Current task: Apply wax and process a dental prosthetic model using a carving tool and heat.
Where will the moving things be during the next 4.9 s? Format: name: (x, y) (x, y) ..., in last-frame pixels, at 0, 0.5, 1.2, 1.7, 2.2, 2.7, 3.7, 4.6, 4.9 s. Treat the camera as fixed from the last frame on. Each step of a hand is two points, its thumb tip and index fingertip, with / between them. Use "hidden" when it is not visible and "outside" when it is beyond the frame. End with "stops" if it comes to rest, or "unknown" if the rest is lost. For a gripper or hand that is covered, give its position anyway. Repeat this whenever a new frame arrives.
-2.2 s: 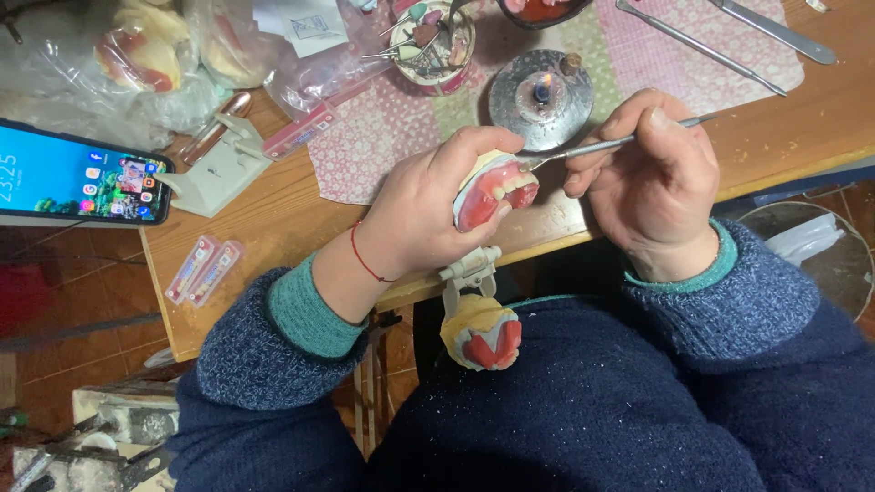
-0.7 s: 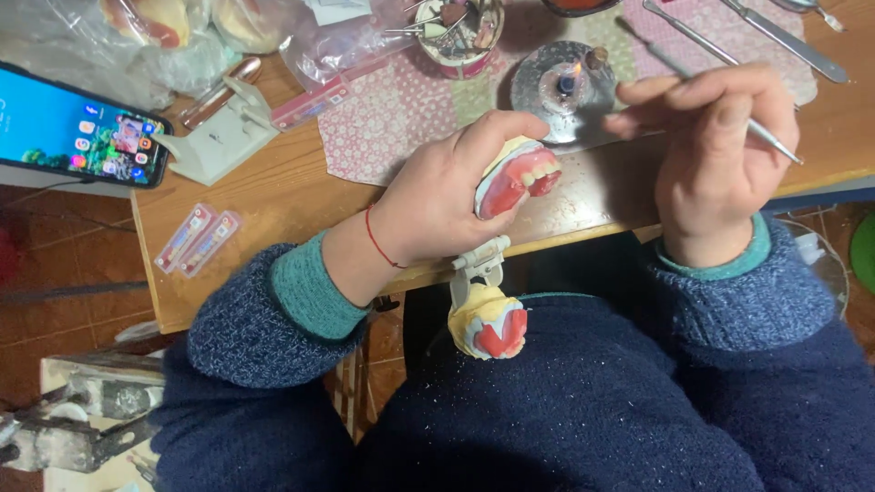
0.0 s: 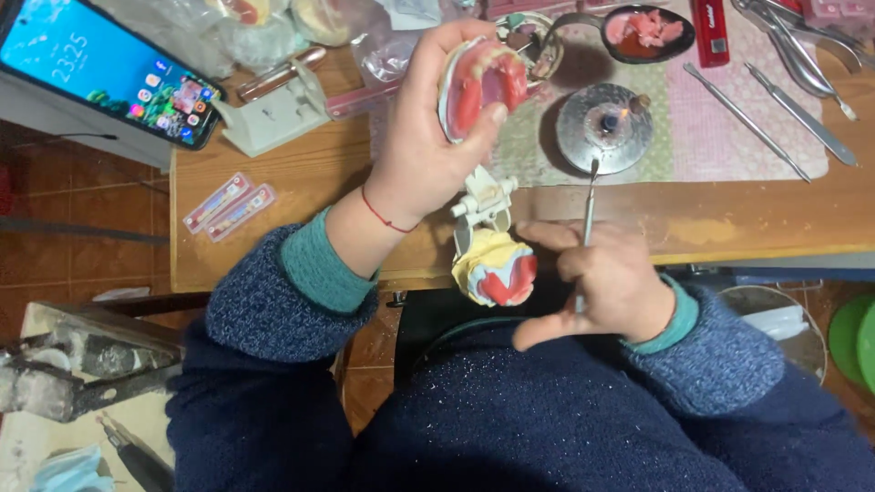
hinged dental articulator with wax denture casts: (484, 194) (473, 183) (522, 210) (529, 207) (531, 207) (524, 210) (527, 214) (436, 166) (416, 170)
double-ended metal wax spatula: (588, 232) (599, 230) (626, 189) (631, 191) (644, 192) (645, 198) (649, 200) (581, 155) (576, 149)
left hand: (497, 113)/(482, 46) (487, 106)/(453, 38) (515, 170)/(557, 144) (512, 170)/(562, 140) (528, 173)/(551, 142) (525, 178)/(536, 155) (527, 179)/(554, 152) (416, 123)/(360, 80) (395, 156)/(314, 125)
right hand: (526, 344)/(579, 279) (513, 301)/(574, 254) (557, 272)/(617, 218) (559, 266)/(619, 214) (559, 281)/(626, 217) (534, 284)/(614, 227) (535, 286)/(614, 231) (527, 209)/(573, 185) (526, 196)/(556, 171)

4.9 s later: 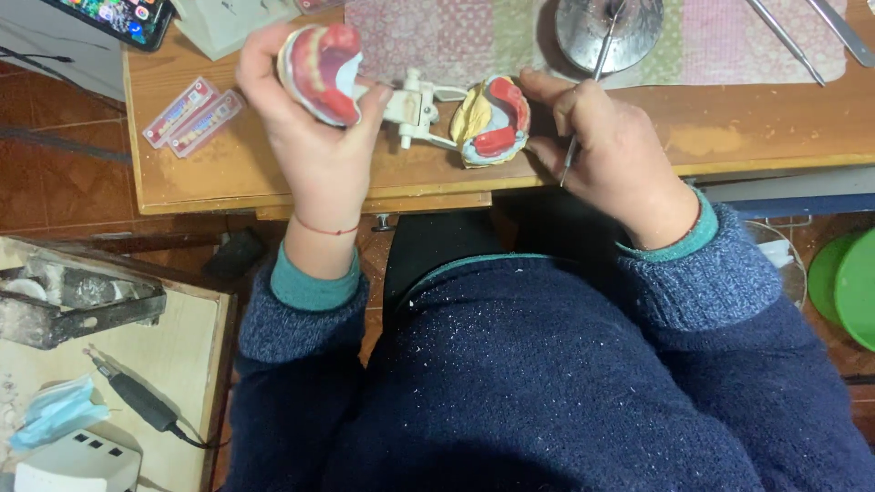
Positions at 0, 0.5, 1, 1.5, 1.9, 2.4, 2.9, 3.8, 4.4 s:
hinged dental articulator with wax denture casts: (407, 107) (409, 142) (407, 142) (399, 139) (394, 136) (387, 131) (381, 132) stops
double-ended metal wax spatula: (591, 90) (683, 89) (671, 80) (678, 85) (673, 96) (577, 204) (541, 205) (528, 206) (543, 201)
left hand: (383, 89)/(287, 41) (359, 178)/(295, 129) (445, 208)/(399, 149) (489, 189)/(473, 148) (485, 179)/(468, 141) (486, 176)/(470, 121) (475, 160)/(481, 132) (478, 161)/(482, 132) (469, 141)/(470, 133)
right hand: (530, 144)/(567, 115) (679, 93)/(661, 40) (670, 62)/(661, 60) (681, 76)/(661, 46) (656, 90)/(659, 60) (574, 197)/(575, 186) (532, 204)/(528, 197) (514, 210)/(503, 194) (530, 203)/(516, 196)

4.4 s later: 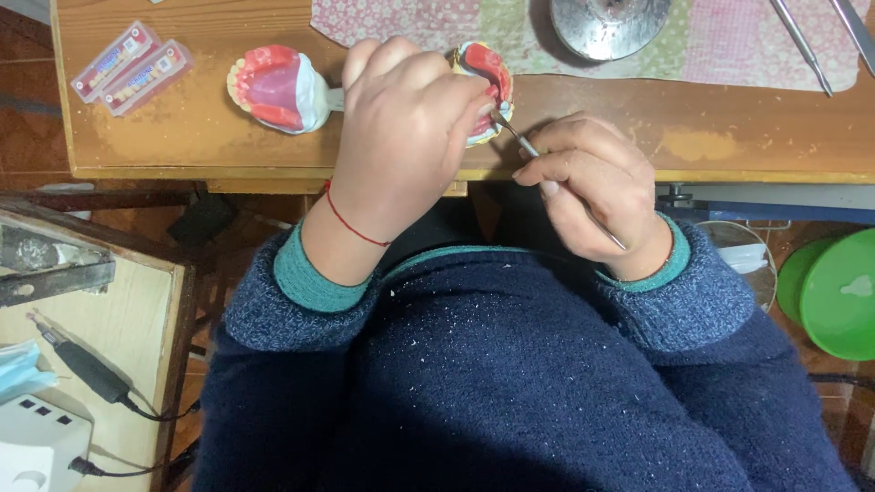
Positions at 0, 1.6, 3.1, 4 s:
double-ended metal wax spatula: (558, 178) outside (562, 187) (544, 190)
left hand: (479, 104)/(481, 94) (469, 127)/(463, 105) (488, 126)/(497, 97) (488, 131)/(498, 99)
right hand: (542, 180)/(528, 171) outside (550, 181)/(546, 169) (526, 184)/(509, 162)

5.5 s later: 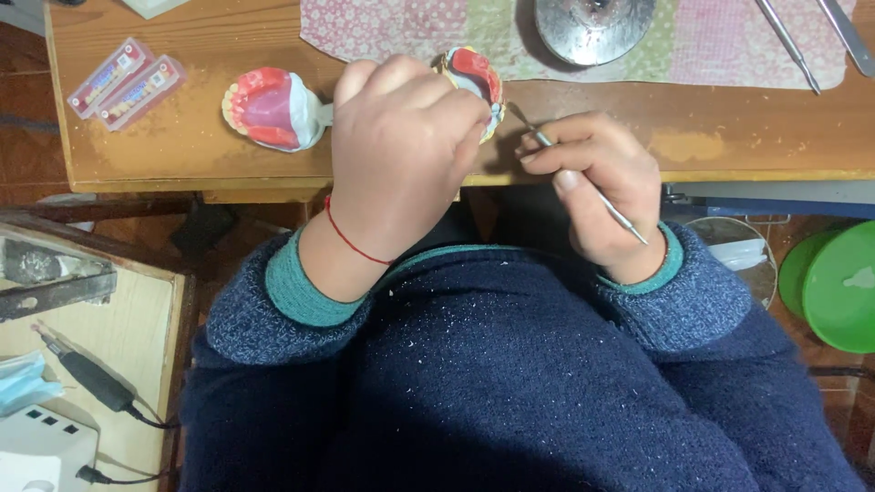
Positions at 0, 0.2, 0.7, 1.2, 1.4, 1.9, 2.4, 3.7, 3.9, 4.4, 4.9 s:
hinged dental articulator with wax denture casts: (365, 104) (363, 105) (365, 100) (365, 100) (365, 100) (365, 100) (365, 100) (409, 82) (412, 81) (414, 82) (401, 93)
double-ended metal wax spatula: (578, 174) (577, 173) (658, 132) (702, 44) (691, 35) (707, 49) (722, 40) stops
translucent plastic alcohol torch bottle: hidden hidden hidden outside outside outside outside (567, 146) (548, 139) (559, 132) (621, 122)
left hand: (471, 123)/(475, 121) (476, 127)/(474, 132) (452, 97)/(449, 100) outside outside outside (470, 160)/(455, 99) (492, 120)/(440, 105) (492, 117)/(441, 101) (493, 116)/(439, 106) (494, 123)/(447, 107)
right hand: (562, 176)/(535, 165) (561, 172)/(534, 162) (627, 151)/(627, 115) (721, 43)/(707, 40) (701, 44)/(701, 45) (720, 47)/(723, 38) outside (551, 183)/(611, 107) (534, 177)/(585, 108) (540, 160)/(595, 112) (587, 158)/(648, 96)

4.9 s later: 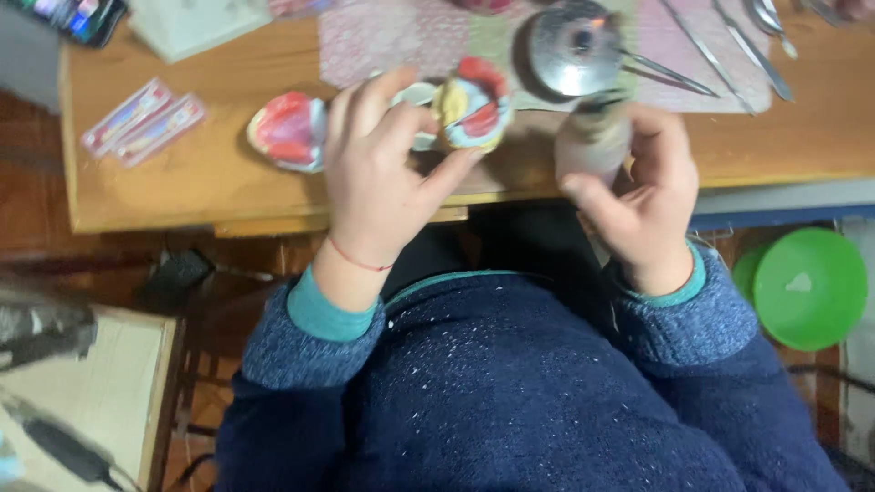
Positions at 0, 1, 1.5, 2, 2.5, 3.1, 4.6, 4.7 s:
hinged dental articulator with wax denture casts: (383, 120) (390, 138) (409, 137) (416, 151) (419, 151) (420, 150) stops
flat-handled metal scalpel: (753, 49) hidden hidden (588, 156) (578, 157) (578, 154) (625, 132) (657, 118)
translucent plastic alcohol torch bottle: (593, 142) outside hidden hidden hidden hidden hidden hidden
left hand: (477, 146)/(433, 132) (491, 170)/(473, 129) (507, 165)/(509, 131) (509, 160)/(508, 123) (510, 158)/(510, 122) (513, 155)/(509, 124) (511, 162)/(511, 130) (506, 165)/(509, 132)

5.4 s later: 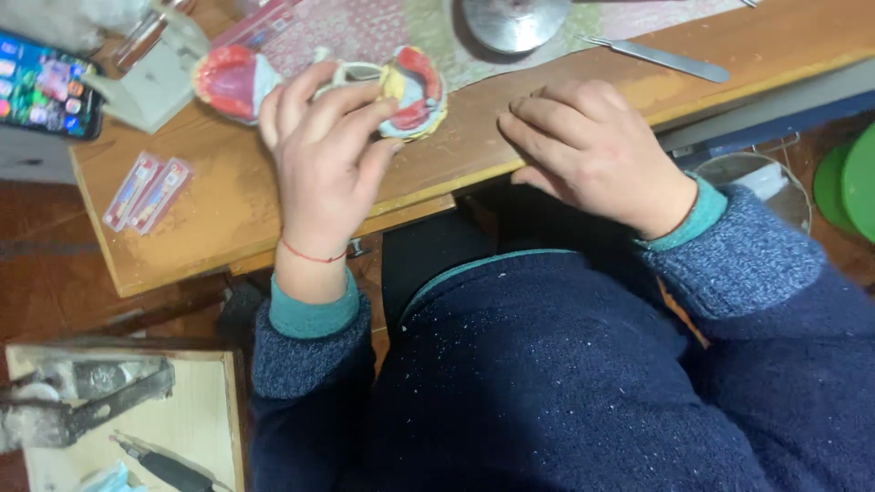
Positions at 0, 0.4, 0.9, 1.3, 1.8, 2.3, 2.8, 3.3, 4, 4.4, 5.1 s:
hinged dental articulator with wax denture casts: (323, 87) (327, 69) stops
clear pink case of denture teeth: (130, 190) (130, 190) (130, 190) (130, 190) (130, 190) (130, 190) (174, 147) (165, 157) (153, 171) (116, 164) (116, 164)
clear pink case of denture teeth: (160, 195) (160, 195) (160, 195) (160, 195) (160, 195) (160, 195) (193, 152) (185, 164) (174, 180) (191, 187) (191, 184)
left hand: (402, 141)/(394, 110) (372, 176)/(363, 155) (317, 217)/(301, 223) (253, 234)/(248, 284) (368, 366)/(316, 292) (214, 366)/(197, 334) (211, 156)/(145, 127) unknown
right hand: (518, 173)/(508, 120) (795, 145)/(797, 145) (821, 183)/(824, 185) (669, 187)/(669, 167) (349, 346)/(323, 344) (268, 296)/(218, 289) (285, 232)/(246, 121) (237, 305)/(164, 261) (219, 165)/(178, 153) (225, 177)/(190, 165) (204, 154)/(190, 147)

